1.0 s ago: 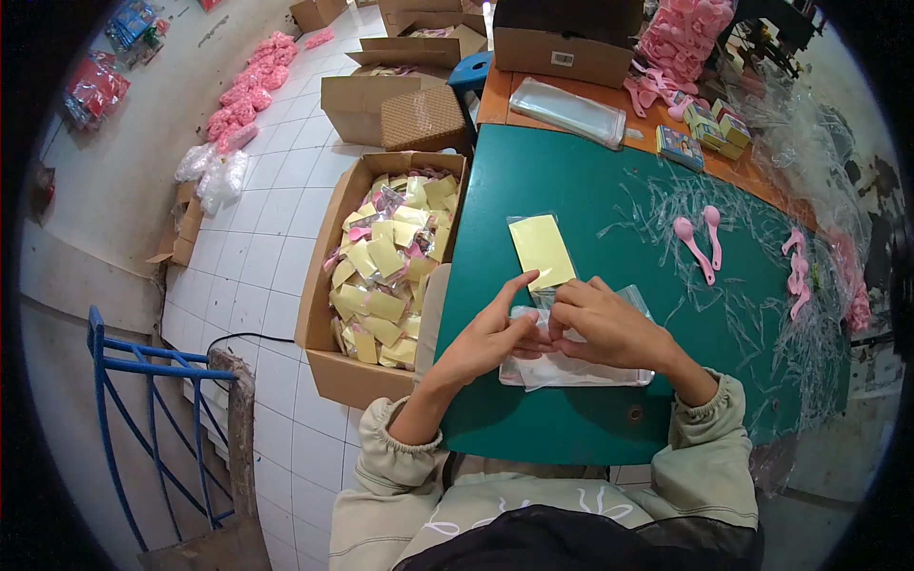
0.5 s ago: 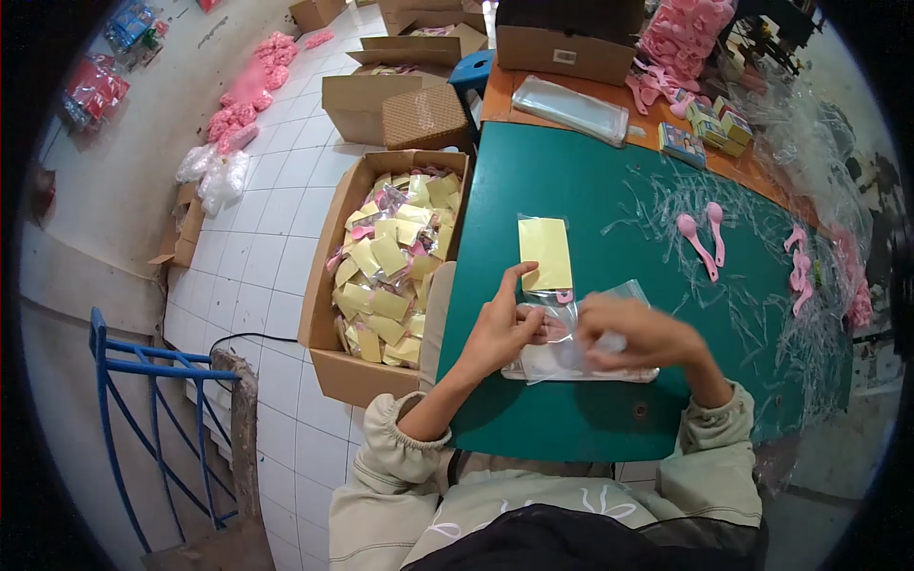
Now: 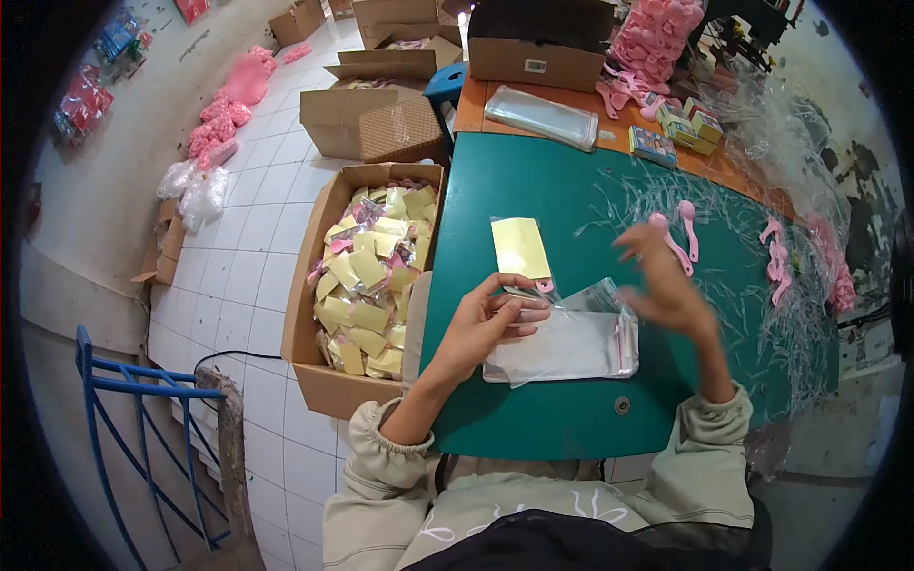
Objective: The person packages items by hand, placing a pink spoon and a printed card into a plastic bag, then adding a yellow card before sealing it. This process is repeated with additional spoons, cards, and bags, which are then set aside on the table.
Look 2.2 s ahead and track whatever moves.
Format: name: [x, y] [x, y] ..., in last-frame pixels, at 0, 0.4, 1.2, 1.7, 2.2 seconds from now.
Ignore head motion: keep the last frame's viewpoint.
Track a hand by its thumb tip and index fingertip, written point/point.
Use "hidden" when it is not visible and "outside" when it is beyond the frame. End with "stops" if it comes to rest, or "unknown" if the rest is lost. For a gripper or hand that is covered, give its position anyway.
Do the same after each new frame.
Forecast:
clear plastic bag with yellow card and pink spoon: [521, 256] [525, 257] [522, 258] [520, 258] [471, 244]
left hand: [520, 301]/[530, 286] [509, 304]/[512, 284] [513, 299]/[500, 287] [511, 302]/[501, 277] [455, 294]/[437, 245]
right hand: [640, 279]/[633, 238] [563, 297]/[569, 284] [554, 276]/[563, 276] [550, 276]/[553, 265] [664, 249]/[667, 238]

